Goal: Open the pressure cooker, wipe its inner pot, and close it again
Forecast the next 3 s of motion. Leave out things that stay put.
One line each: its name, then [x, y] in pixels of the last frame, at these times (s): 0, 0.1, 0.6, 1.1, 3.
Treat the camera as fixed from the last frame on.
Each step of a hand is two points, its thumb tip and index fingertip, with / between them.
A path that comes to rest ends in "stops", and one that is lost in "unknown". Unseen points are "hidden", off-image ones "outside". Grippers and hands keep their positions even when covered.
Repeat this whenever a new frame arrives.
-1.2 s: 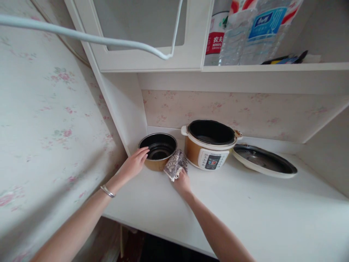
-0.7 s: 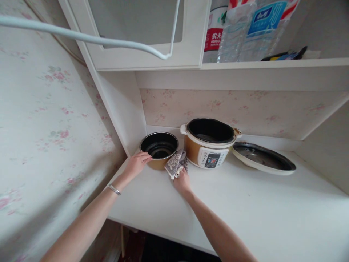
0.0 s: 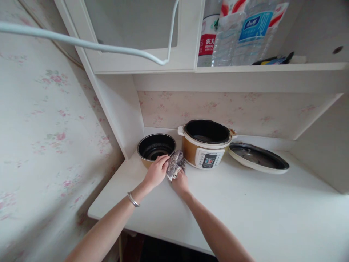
gold inner pot with black lining: [156, 151] [157, 151] [157, 151] [157, 152] [208, 127]
gray patterned cloth: [176, 164] [175, 165] [206, 195] [252, 208] [253, 208]
left hand: [167, 162]/[172, 157] [157, 159]/[159, 155] [145, 154]/[142, 156] [148, 158]/[147, 156] [197, 126]/[195, 125]
right hand: [174, 175]/[172, 168] [175, 176]/[173, 168] [216, 192]/[211, 185] [259, 198]/[264, 184] [227, 128]/[229, 123]

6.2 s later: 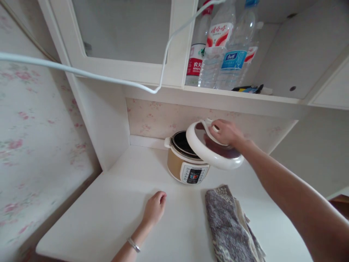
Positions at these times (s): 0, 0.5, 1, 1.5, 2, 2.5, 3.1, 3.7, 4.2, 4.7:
white and brown cooker lid: [214, 145] [192, 143] stops
left hand: [163, 196]/[166, 197] [163, 195]/[166, 198] [163, 191]/[166, 192] [164, 151]/[165, 150] [169, 143]/[173, 144] [169, 144]/[172, 142] [169, 144]/[171, 137] stops
right hand: [209, 127]/[211, 128] [186, 129]/[187, 128] [187, 128]/[188, 128] [187, 127]/[189, 128] [186, 129]/[187, 129] [186, 129]/[187, 129] [186, 128]/[187, 129] [186, 129]/[187, 129] [186, 129]/[188, 128] [187, 127]/[190, 128]

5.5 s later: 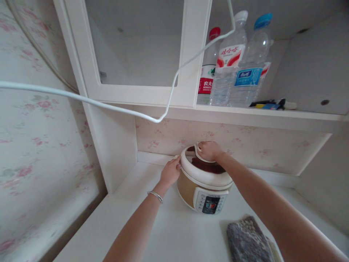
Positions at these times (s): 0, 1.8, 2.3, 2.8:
gray patterned cloth: [250, 241] [250, 241] [250, 241] outside
white and brown cooker lid: [206, 165] [221, 166] [256, 169] [264, 174]
gold and white pressure cooker body: [202, 191] [219, 198] [254, 201] [262, 204]
left hand: [179, 165]/[181, 156] [189, 172]/[186, 167] [224, 175]/[219, 171] [231, 182]/[223, 175]

